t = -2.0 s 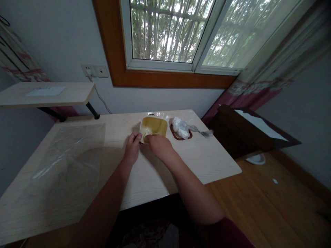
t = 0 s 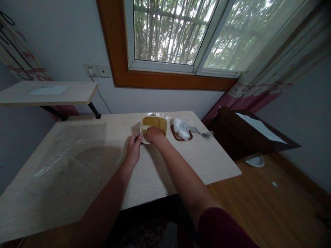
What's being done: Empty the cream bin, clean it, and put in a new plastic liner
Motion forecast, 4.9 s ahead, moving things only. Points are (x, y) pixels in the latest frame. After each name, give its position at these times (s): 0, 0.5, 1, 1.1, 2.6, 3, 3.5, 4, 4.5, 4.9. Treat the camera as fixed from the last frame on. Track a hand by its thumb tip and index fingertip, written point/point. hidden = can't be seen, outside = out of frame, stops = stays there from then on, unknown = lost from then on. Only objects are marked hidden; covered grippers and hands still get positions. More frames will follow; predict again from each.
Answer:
cream plastic bin: (154, 129) (157, 129) (156, 130) (156, 130) (159, 130) (158, 130) (160, 131) (160, 132) (157, 129) (156, 130)
white paper wipe: (145, 132) (149, 129) (147, 129) (147, 129) hidden hidden (158, 137) (163, 138) (152, 135) (154, 135)

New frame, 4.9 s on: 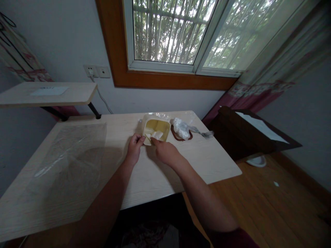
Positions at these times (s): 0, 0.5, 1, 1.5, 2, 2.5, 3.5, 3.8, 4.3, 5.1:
cream plastic bin: (156, 130) (155, 129) (155, 129) (153, 129) (149, 128) (145, 130) (142, 135) (143, 134) (147, 130) (148, 130)
white paper wipe: (154, 135) (152, 135) (150, 137) (157, 131) (169, 128) (173, 129) (159, 137) (160, 135) (162, 131) (155, 131)
left hand: (144, 137)/(142, 140) (144, 136)/(141, 140) (144, 136)/(141, 140) (141, 135)/(139, 139) (137, 135)/(132, 133) (130, 132)/(127, 130) (128, 132)/(126, 130) (130, 131)/(127, 126) (136, 132)/(133, 133) (137, 132)/(135, 134)
right hand: (158, 149)/(152, 139) (157, 149)/(153, 134) (152, 144)/(149, 141) (166, 131)/(167, 131) (178, 129)/(181, 131) (182, 131)/(185, 132) (158, 138)/(157, 136) (159, 135)/(158, 135) (162, 131)/(160, 131) (154, 141)/(150, 137)

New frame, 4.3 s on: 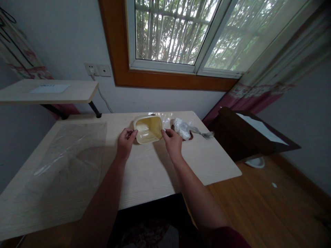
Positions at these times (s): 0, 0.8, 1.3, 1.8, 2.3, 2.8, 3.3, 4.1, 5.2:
white paper wipe: (163, 131) (157, 130) (147, 133) (142, 128) (140, 131) (140, 132) (136, 136) (141, 135) (141, 129)
right hand: (163, 130)/(161, 131) (155, 140)/(151, 137) (142, 142)/(142, 143) (139, 136)/(139, 134) (140, 132)/(144, 133) (142, 133)/(145, 132) (139, 135)/(139, 131) (142, 146)/(138, 142) (138, 135)/(139, 135)

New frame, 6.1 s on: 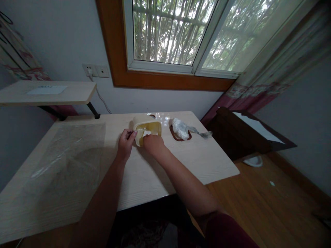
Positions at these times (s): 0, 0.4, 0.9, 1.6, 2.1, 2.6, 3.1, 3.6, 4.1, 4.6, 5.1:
white paper wipe: (148, 133) (152, 135) (151, 136) (149, 139) (149, 139) (151, 138) (147, 140) (145, 144) (146, 143) (147, 142) (149, 142)
right hand: (145, 142)/(146, 142) (150, 143)/(150, 143) (153, 151)/(149, 141) (147, 154)/(144, 142) (147, 155)/(144, 142) (150, 151)/(149, 141) (146, 153)/(145, 143) (141, 156)/(139, 144) (143, 156)/(140, 144) (146, 155)/(142, 144) (147, 155)/(143, 143)

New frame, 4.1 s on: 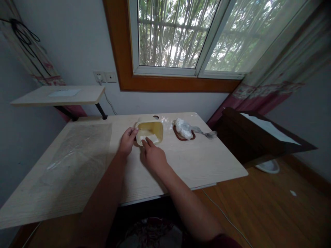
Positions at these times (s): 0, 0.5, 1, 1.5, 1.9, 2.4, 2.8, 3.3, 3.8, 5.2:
white paper wipe: (149, 139) (150, 138) (152, 138) (155, 137) (145, 134) (143, 135) (145, 133) (143, 137) hidden (143, 136)
right hand: (146, 151)/(144, 140) (149, 151)/(145, 140) (150, 150)/(146, 140) (157, 146)/(152, 140) (146, 141)/(146, 142) (145, 135)/(147, 135) (148, 135)/(149, 135) (147, 130)/(149, 128) (142, 131)/(140, 129) (145, 138)/(147, 137)

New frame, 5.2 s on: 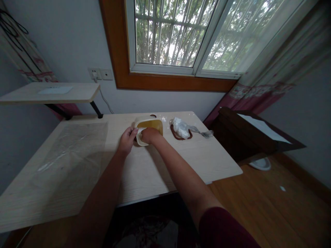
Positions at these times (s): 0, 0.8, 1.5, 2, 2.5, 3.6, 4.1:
white paper wipe: (140, 136) (145, 137) (149, 140) (146, 140) (147, 138) (151, 137) (147, 138)
right hand: (141, 138)/(143, 136) (148, 146)/(147, 144) (151, 152)/(147, 142) (146, 152)/(143, 141) (147, 146)/(144, 139) (148, 148)/(148, 139) (147, 149)/(144, 140)

